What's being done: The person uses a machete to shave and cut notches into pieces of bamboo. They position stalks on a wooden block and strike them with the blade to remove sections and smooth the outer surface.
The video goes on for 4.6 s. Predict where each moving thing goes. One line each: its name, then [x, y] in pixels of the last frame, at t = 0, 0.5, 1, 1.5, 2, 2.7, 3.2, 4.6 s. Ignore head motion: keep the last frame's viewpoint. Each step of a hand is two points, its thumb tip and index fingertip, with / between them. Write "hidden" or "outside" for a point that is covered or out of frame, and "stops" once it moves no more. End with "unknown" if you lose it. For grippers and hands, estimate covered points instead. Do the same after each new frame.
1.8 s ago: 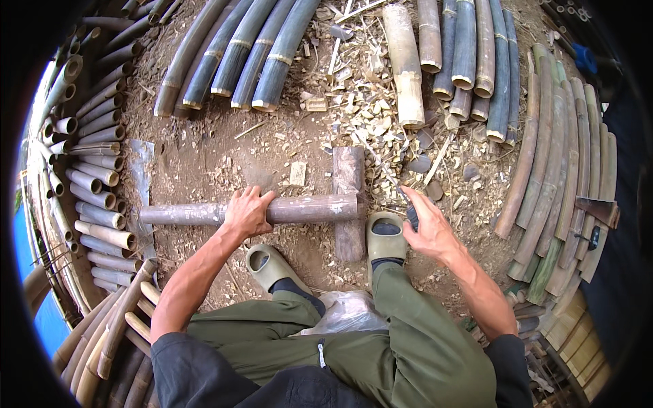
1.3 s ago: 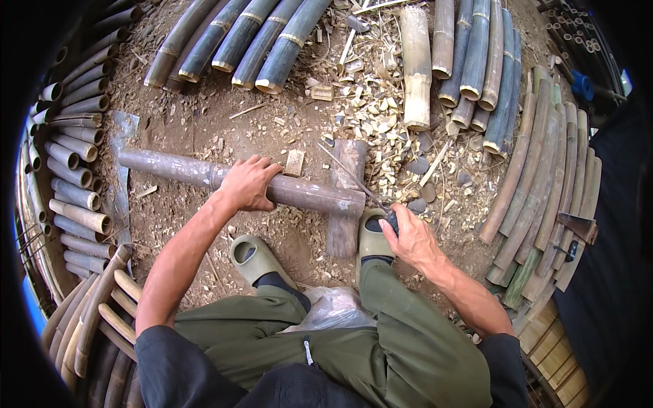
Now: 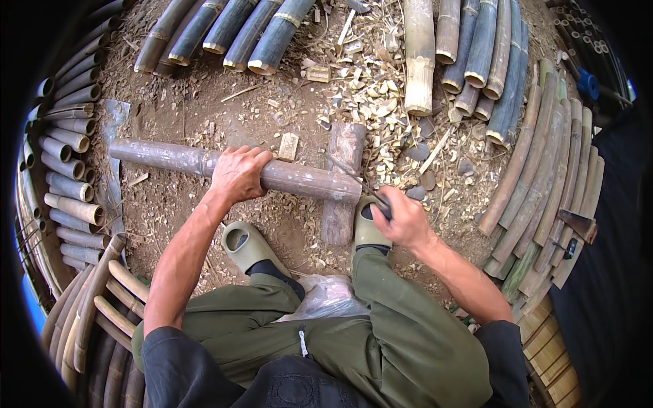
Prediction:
machete with black handle: [357, 181] [345, 162] [346, 122] [337, 143] [359, 181] [373, 193] [355, 171] [350, 161]
left hand: [259, 181]/[265, 160] [260, 172]/[264, 153] [257, 171]/[262, 156] [253, 190]/[258, 160] [255, 183]/[259, 163] [258, 181]/[262, 158] [257, 178]/[266, 153] [258, 160]/[266, 148]
right hand: [373, 207]/[384, 189] [373, 205]/[383, 195] [370, 206]/[381, 187] [375, 211]/[384, 194] [374, 213]/[387, 200] [380, 212]/[390, 195] [383, 212]/[394, 204] [378, 204]/[387, 191]

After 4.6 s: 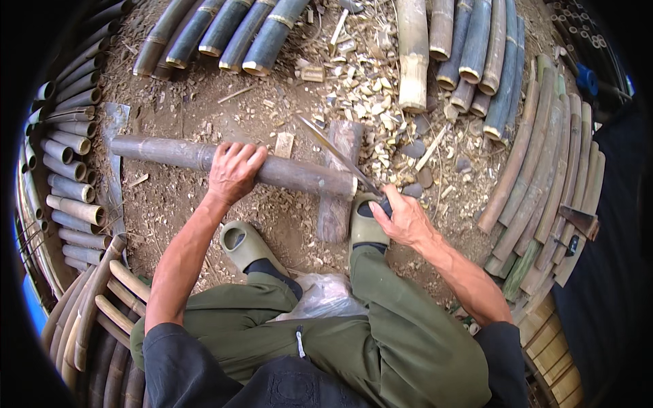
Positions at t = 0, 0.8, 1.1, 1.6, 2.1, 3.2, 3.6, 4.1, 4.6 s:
brown bamboo stalk: [236, 164] [237, 165] [234, 166] [237, 164] [235, 168] [236, 167] [235, 166] [135, 69] [210, 188]
machete with black handle: [345, 160] [342, 168] [339, 123] [353, 166] [339, 150] [348, 149] [358, 175] [381, 147] [380, 162]
left hand: [255, 160]/[262, 148] [249, 180]/[258, 159] [248, 179]/[257, 161] [253, 173]/[263, 154] [254, 166]/[261, 153] [249, 179]/[257, 154] [250, 169]/[256, 152] [150, 81]/[140, 36] [121, 161]/[132, 160]
right hand: [373, 202]/[382, 190] [370, 210]/[380, 197] [368, 210]/[378, 192] [379, 202]/[387, 190] [371, 206]/[381, 191] [378, 210]/[389, 195] [384, 204]/[393, 195] [407, 177]/[419, 172] [396, 216]/[404, 210]

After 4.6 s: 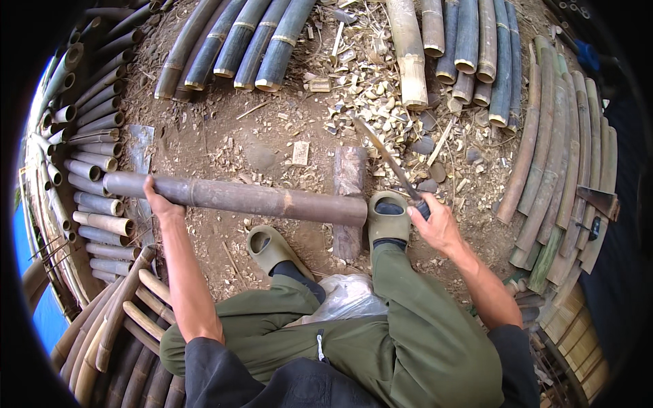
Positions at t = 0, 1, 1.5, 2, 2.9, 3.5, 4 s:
brown bamboo stalk: [235, 198] [253, 202] [253, 203] [255, 200] [255, 202] [253, 195] [254, 195]
machete with black handle: [391, 161] [355, 188] [338, 160] [376, 206] [363, 189] [345, 191] [356, 189]
left hand: [148, 175]/[158, 174] [287, 213]/[288, 193] [286, 209]/[290, 196] [288, 206]/[294, 192] [286, 217]/[292, 186] [273, 209]/[278, 189] [276, 202]/[283, 186]
right hand: [411, 210]/[419, 205] [384, 224]/[391, 211] [374, 229]/[382, 210] [386, 221]/[393, 208] [391, 220]/[399, 210] [382, 230]/[389, 213] [384, 225]/[392, 212]

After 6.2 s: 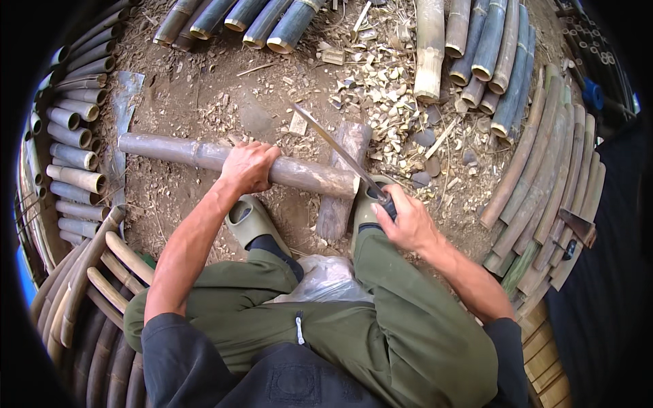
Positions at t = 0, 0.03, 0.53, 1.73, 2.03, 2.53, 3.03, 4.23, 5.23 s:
brown bamboo stalk: [240, 163] [239, 164] [237, 159] [241, 156] [249, 146] [245, 149] [250, 149] [248, 151] [243, 155]
machete with black handle: [345, 155] [342, 141] [396, 143] [375, 183] [368, 175] [355, 133] [374, 190] [365, 168] [372, 176]
left hand: [264, 174]/[273, 157] [263, 175]/[271, 157] [259, 177]/[270, 144] [268, 180]/[282, 155] [271, 173]/[275, 151] [269, 174]/[272, 155] [274, 169]/[283, 150] [282, 159]/[291, 144] [268, 174]/[276, 146]
right hand: [378, 207]/[387, 194] [376, 208]/[385, 194] [408, 198]/[416, 185] [397, 227]/[407, 211] [388, 219]/[398, 203] [374, 215]/[385, 198] [377, 207]/[387, 195] [389, 206]/[396, 196] [395, 212]/[404, 202]

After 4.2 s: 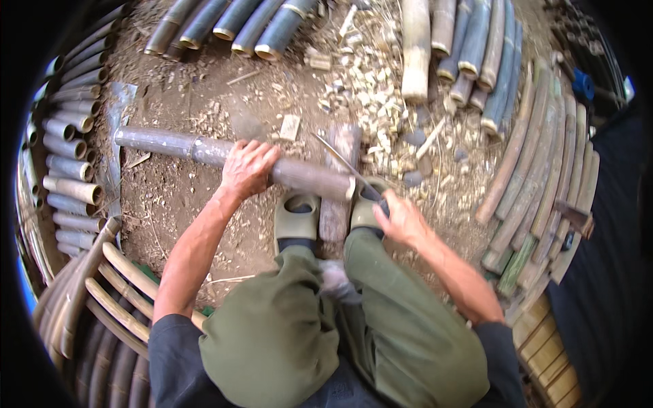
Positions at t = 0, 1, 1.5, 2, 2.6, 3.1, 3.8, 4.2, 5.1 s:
brown bamboo stalk: [237, 159] [232, 164] [231, 165] [231, 167] [232, 169] [253, 174] [376, 177] [378, 175] [387, 185]
machete with black handle: [352, 170] [359, 178] [340, 166] [345, 131] [358, 171] [459, 186] [326, 226] [391, 160] [429, 158]
left hand: [270, 165]/[278, 151] [257, 181]/[264, 154] [256, 182]/[262, 161] [257, 178]/[263, 159] [260, 177]/[266, 154] [199, 193]/[203, 165] [323, 195]/[329, 218] [316, 181]/[336, 216] [328, 207]/[339, 231]
right hand: [378, 206]/[385, 196] [385, 211]/[393, 201] [373, 211]/[381, 197] [371, 215]/[381, 198] [379, 208]/[388, 199] [439, 232]/[443, 232] [371, 234]/[384, 220] [393, 205]/[402, 206] [428, 190]/[428, 204]

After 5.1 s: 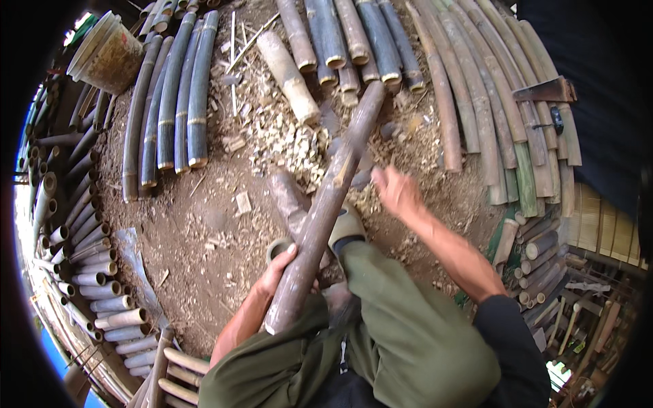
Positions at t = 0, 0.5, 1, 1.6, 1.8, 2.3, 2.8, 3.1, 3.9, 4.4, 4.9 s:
machete with black handle: [352, 155] [347, 159] [350, 159] [324, 193] [347, 158] [353, 150] [348, 144] [345, 173] [332, 195] [334, 191] [335, 187]
left hand: [288, 244]/[316, 257] [288, 238]/[318, 253] [294, 245]/[320, 256] [292, 246]/[321, 259] [295, 242]/[327, 257] [296, 246]/[323, 256] [292, 242]/[324, 254] [296, 244]/[326, 257] [296, 242]/[327, 257] [295, 245]/[323, 257] [294, 239]/[326, 249]
right hand: [367, 180]/[382, 191] [358, 195]/[371, 200] [357, 191]/[369, 197] [355, 208]/[368, 208] [357, 203]/[369, 206] [360, 192]/[372, 197] [359, 199]/[372, 205] [360, 204]/[371, 205] [358, 208]/[370, 208] [360, 205]/[371, 205] [354, 209]/[365, 206]

